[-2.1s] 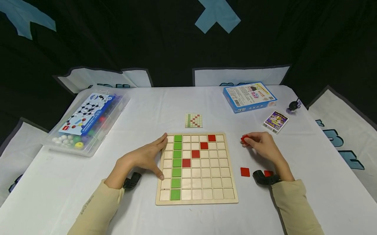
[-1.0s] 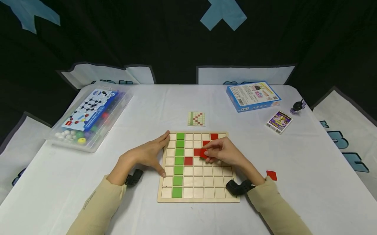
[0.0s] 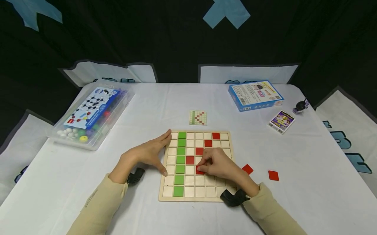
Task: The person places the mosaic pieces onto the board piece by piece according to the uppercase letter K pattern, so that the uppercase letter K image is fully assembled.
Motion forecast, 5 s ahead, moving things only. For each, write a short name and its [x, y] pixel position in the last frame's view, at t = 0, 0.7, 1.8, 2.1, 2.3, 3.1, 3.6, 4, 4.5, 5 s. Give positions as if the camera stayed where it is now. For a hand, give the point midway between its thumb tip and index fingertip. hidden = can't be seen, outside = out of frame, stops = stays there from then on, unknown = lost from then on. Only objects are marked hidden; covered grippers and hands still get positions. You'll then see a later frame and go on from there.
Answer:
red square mosaic tile: [247, 170] [247, 170] [245, 140] [246, 137] [239, 138] [210, 169] [210, 170] stops
right hand: [194, 168] [223, 155] [241, 140] [239, 138] [233, 137] [203, 166] [206, 167] [208, 165] [207, 170] [205, 174]

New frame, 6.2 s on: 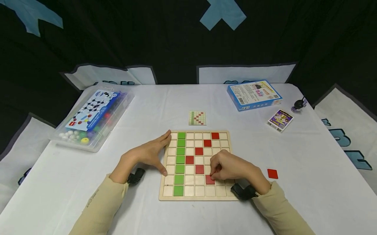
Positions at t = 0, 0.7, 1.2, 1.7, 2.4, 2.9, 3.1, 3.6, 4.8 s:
red square mosaic tile: [273, 174] [273, 174] [271, 173] [267, 154] [261, 150] [250, 149] [239, 154] [220, 180] [220, 192]
right hand: [207, 177] [250, 163] [263, 166] [261, 155] [252, 152] [242, 148] [234, 154] [217, 181] [221, 189]

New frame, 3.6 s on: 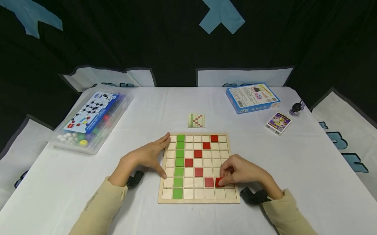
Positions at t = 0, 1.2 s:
red square mosaic tile: [219, 182] [219, 195]
right hand: [217, 183] [220, 192]

